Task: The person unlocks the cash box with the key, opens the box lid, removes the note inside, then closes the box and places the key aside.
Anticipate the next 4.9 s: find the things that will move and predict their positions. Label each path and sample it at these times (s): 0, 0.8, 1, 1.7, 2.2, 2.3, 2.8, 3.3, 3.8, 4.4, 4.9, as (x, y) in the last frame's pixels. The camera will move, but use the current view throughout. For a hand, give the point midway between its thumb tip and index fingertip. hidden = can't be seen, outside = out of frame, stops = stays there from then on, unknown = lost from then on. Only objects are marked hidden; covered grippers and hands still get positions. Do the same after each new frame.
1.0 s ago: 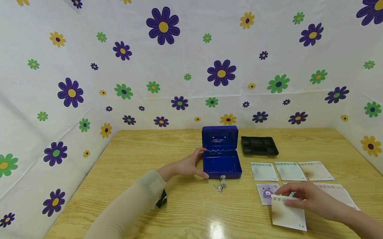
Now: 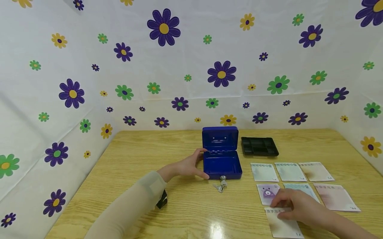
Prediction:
black plastic coin tray: (260, 147) (260, 147) (260, 147) (260, 147) (259, 146) (259, 147) (259, 146) (263, 146) (251, 155) (222, 160) (221, 162)
right hand: (272, 209) (264, 182) (261, 172) (259, 144) (257, 146) (257, 147) (257, 146) (262, 148) (251, 157) (223, 161) (221, 162)

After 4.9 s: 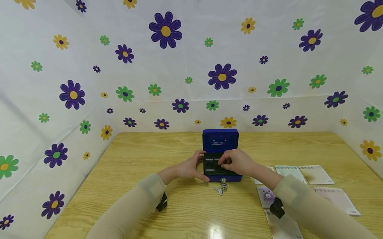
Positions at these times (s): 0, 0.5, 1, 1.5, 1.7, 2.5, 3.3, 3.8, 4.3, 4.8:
left hand: (208, 162) (208, 163) (208, 163) (207, 163) (203, 157) (207, 130) (207, 136) (209, 155) (211, 171) (212, 172)
right hand: (221, 165) (220, 166) (220, 165) (229, 156) (237, 144) (236, 131) (236, 135) (238, 155) (238, 172) (236, 172)

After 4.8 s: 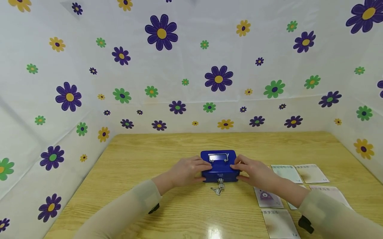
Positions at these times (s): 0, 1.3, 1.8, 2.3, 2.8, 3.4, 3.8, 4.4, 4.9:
left hand: (210, 173) (209, 173) (209, 172) (213, 162) unknown
right hand: (233, 172) (228, 175) (225, 183) (223, 186) (221, 185) stops

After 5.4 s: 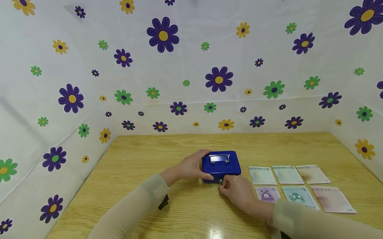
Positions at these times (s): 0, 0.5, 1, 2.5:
small silver keys on a ring: (221, 186) (221, 186) (224, 189) (220, 206)
right hand: (223, 185) (224, 186) (226, 191) (217, 199)

